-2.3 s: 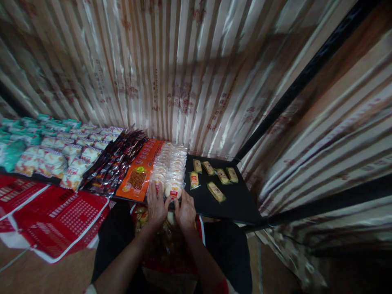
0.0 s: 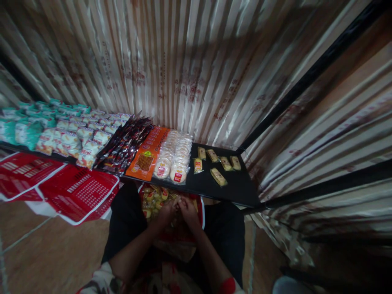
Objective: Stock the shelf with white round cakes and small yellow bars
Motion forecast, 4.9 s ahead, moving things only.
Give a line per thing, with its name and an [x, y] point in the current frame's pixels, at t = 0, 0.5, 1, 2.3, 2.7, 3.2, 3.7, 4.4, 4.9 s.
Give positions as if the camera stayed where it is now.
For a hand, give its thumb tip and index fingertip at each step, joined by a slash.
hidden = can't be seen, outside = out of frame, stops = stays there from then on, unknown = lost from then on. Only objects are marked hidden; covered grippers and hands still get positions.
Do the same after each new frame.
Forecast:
wrapped white round cake: [176, 205] [174, 206] [174, 202] [162, 190] [159, 183] [161, 173] [162, 172] stops
left hand: [176, 205]/[180, 201] [171, 208]/[175, 206] [172, 202]/[174, 201] [161, 195]/[151, 185] [164, 190]/[154, 178] [164, 179]/[154, 168] [165, 175]/[156, 164] [167, 174]/[158, 162] [169, 173]/[159, 161]
right hand: [180, 201]/[177, 198] [182, 204]/[180, 201] [180, 202]/[181, 201] [169, 191]/[168, 186] [167, 183]/[165, 177] [165, 175]/[162, 168] [179, 172]/[188, 162] [180, 173]/[188, 165] [179, 173]/[188, 165]

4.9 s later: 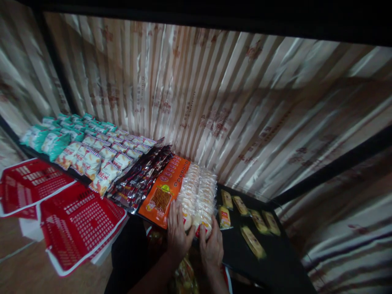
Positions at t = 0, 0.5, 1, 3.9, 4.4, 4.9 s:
left hand: [190, 224]/[180, 205] [190, 211]/[180, 196] [193, 210]/[185, 195] [203, 229]/[201, 209] [204, 231]/[200, 207] [203, 230]/[198, 205]
right hand: [203, 227]/[212, 217] [205, 224]/[219, 216] [205, 216]/[215, 210] unknown

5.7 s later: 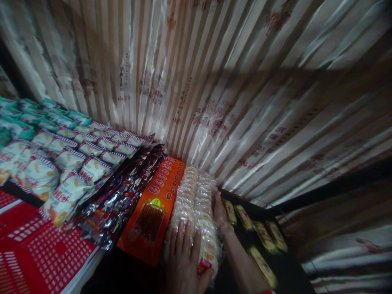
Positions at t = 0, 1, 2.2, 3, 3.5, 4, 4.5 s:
left hand: [207, 265]/[200, 233] [208, 266]/[204, 235] [209, 272]/[211, 247] [221, 291]/[225, 265] [205, 274]/[214, 254] [209, 278]/[212, 255] outside
right hand: [218, 190]/[208, 184] [224, 190]/[215, 185] [236, 219]/[219, 206] [247, 247]/[226, 223] [228, 203]/[217, 193] [234, 204]/[221, 194] outside/[246, 284]

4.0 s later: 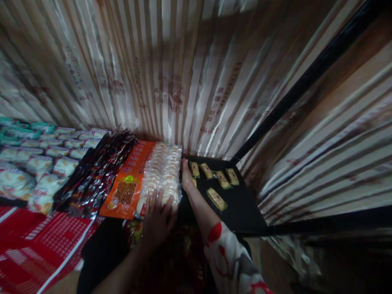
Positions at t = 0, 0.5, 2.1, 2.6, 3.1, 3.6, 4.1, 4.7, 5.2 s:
small yellow bar: [191, 187] [191, 187] [191, 187] [191, 187] [191, 187] [191, 187] [194, 186] [197, 202] [202, 215]
red basket of yellow bars: [168, 253] [168, 253] [164, 258] [187, 262] [190, 258] stops
left hand: [172, 214]/[172, 199] [173, 256]/[181, 239] outside/[169, 278] outside/[192, 293] unknown
right hand: [188, 161]/[183, 157] [203, 216]/[195, 209] [185, 258]/[179, 258] [207, 268]/[200, 267] [208, 249]/[199, 237] [208, 206]/[200, 196] [198, 188]/[191, 183] [204, 208]/[195, 199] [205, 221]/[200, 210]

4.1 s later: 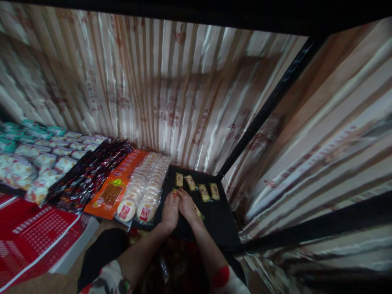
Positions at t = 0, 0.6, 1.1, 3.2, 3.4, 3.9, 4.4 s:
small yellow bar: [176, 194] [175, 209] [177, 221] [188, 176] [184, 168] [177, 164] [175, 162]
left hand: [175, 203]/[178, 196] [170, 225]/[174, 206] [170, 225]/[177, 215] [185, 177]/[185, 172] [182, 171]/[179, 166] [177, 168]/[177, 166] [177, 168]/[178, 166]
right hand: [179, 196]/[173, 191] [180, 215]/[173, 206] [177, 227]/[175, 216] [188, 181]/[185, 183] [184, 172]/[182, 173] [179, 168]/[178, 167] [176, 167]/[176, 167]

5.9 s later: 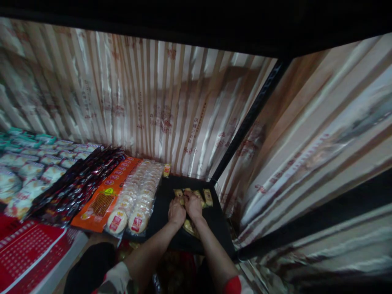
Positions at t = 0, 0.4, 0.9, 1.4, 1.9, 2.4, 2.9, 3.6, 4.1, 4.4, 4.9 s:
small yellow bar: [179, 195] [176, 200] [169, 212] [170, 218] [179, 227] [178, 235] [174, 200] [174, 175] [176, 172] [175, 170] [174, 169]
left hand: [180, 204]/[182, 198] [177, 209]/[178, 203] [171, 216]/[173, 213] [170, 214]/[173, 212] [176, 223]/[176, 213] [177, 225]/[177, 216] [171, 203]/[170, 200] [173, 182]/[173, 180] [175, 178]/[176, 176] stops
right hand: [187, 197]/[184, 194] [182, 202]/[179, 200] [177, 212]/[172, 210] [176, 219]/[167, 208] [178, 222]/[174, 216] [179, 214]/[179, 214] unknown

